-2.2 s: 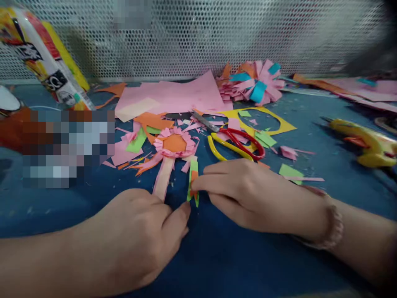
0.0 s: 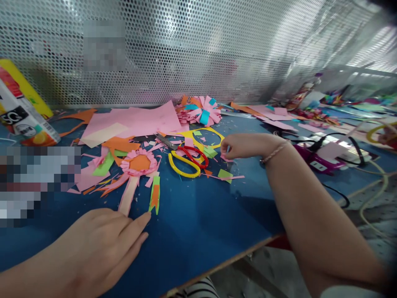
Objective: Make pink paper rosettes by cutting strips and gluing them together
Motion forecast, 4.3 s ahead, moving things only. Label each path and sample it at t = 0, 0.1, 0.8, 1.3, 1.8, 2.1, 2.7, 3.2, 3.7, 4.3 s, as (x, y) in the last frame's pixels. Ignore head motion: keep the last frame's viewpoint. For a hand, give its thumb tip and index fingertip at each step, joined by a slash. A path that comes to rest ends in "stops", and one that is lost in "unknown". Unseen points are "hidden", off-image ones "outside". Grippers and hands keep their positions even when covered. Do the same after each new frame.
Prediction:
small pink paper scrap: (226, 155) (226, 148) (146, 190) (144, 194) (146, 196) (146, 196) (146, 199) (147, 199) (147, 205) (146, 203)
left hand: (140, 235)/(153, 221) (141, 235)/(153, 220) (138, 239)/(153, 220) (136, 241)/(153, 223) (136, 240)/(152, 226) (135, 240)/(152, 224) (135, 241)/(151, 231) (128, 191)/(148, 191) (132, 202)/(153, 195) (131, 201)/(147, 200)
right hand: (222, 154)/(227, 155) (224, 150)/(227, 154) (152, 185)/(149, 189) (150, 188)/(148, 196) (151, 189)/(152, 197) (151, 191)/(152, 197) (151, 191)/(153, 199) (150, 194)/(153, 201) (154, 197)/(153, 207) (153, 196)/(151, 206)

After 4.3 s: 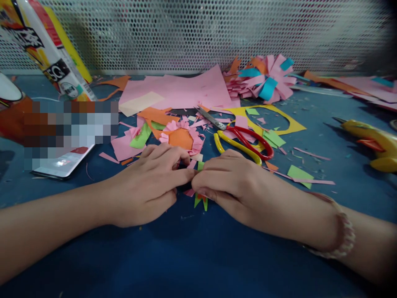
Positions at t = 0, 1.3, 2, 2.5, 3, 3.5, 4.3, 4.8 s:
small pink paper scrap: (190, 192) (207, 199) (232, 187) (225, 186) (228, 189) stops
left hand: (171, 185)/(189, 187) (171, 180)/(189, 188) (172, 180)/(203, 177) (171, 182)/(201, 180) (174, 192)/(204, 193) stops
right hand: (202, 186)/(196, 197) (200, 187)/(202, 200) (222, 177)/(225, 187) (217, 180)/(216, 185) (218, 183)/(221, 189) (217, 183)/(220, 189) stops

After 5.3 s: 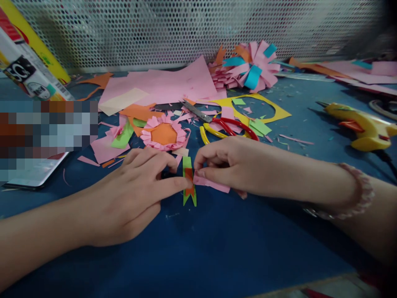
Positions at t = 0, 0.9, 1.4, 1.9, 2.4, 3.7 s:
left hand: (159, 196)/(190, 190) (154, 184)/(185, 184) (159, 184)/(189, 181) (160, 187)/(188, 181) stops
right hand: (202, 174)/(196, 180) (200, 168)/(198, 176) (199, 171)/(200, 181) (196, 174)/(197, 187) (198, 177)/(198, 189) (197, 177)/(200, 191)

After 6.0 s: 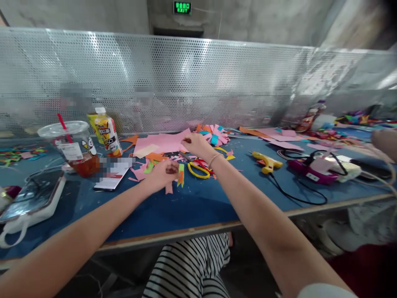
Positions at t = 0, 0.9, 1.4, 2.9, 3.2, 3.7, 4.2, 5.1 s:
green and orange paper ribbon tail: (181, 175) (164, 161) (163, 161) (158, 158) stops
left hand: (180, 175)/(180, 169) (167, 162)/(163, 164) (168, 164)/(165, 166) (165, 163)/(162, 161) (164, 163)/(161, 162) (164, 163)/(162, 162) (162, 161)/(159, 162) (164, 164)/(161, 165)
right hand: (183, 144)/(182, 147) (167, 166)/(169, 169) (167, 166)/(171, 169) (189, 188)/(189, 190) (190, 183)/(191, 186) (192, 183)/(189, 186) (200, 196)/(198, 199) unknown

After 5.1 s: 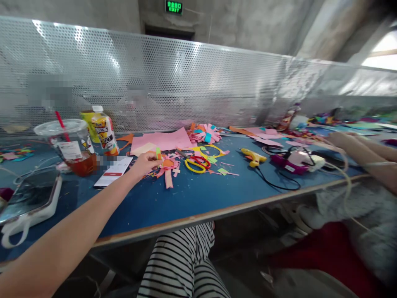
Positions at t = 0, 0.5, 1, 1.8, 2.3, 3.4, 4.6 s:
green and orange paper ribbon tail: (159, 156) (159, 157) (160, 155) (185, 167) (263, 198) (279, 226) (303, 211)
left hand: (166, 162)/(162, 164) (166, 163)/(162, 163) (165, 162)/(162, 163) (189, 176)/(186, 179) (283, 225)/(267, 214) (306, 244)/(283, 241) (329, 224)/(306, 227)

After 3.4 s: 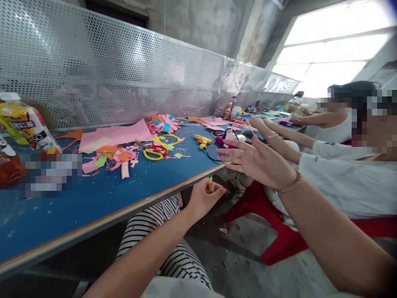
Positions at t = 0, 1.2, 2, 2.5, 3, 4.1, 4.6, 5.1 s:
green and orange paper ribbon tail: (210, 184) (217, 168) (217, 178) (211, 176) (221, 184) (220, 211) (216, 189) (210, 175)
left hand: (224, 190)/(212, 193) (230, 172)/(218, 178) (228, 185)/(216, 187) (234, 179)/(215, 183) (229, 192)/(220, 194) (210, 212)/(214, 212) (214, 198)/(213, 197) (232, 181)/(212, 181)
right hand: (250, 134)/(222, 142) (232, 149)/(210, 149) (270, 142)/(231, 141) (267, 142)/(229, 140) (277, 143)/(237, 138) (259, 152)/(227, 154) (253, 153)/(224, 158) (235, 167)/(218, 162)

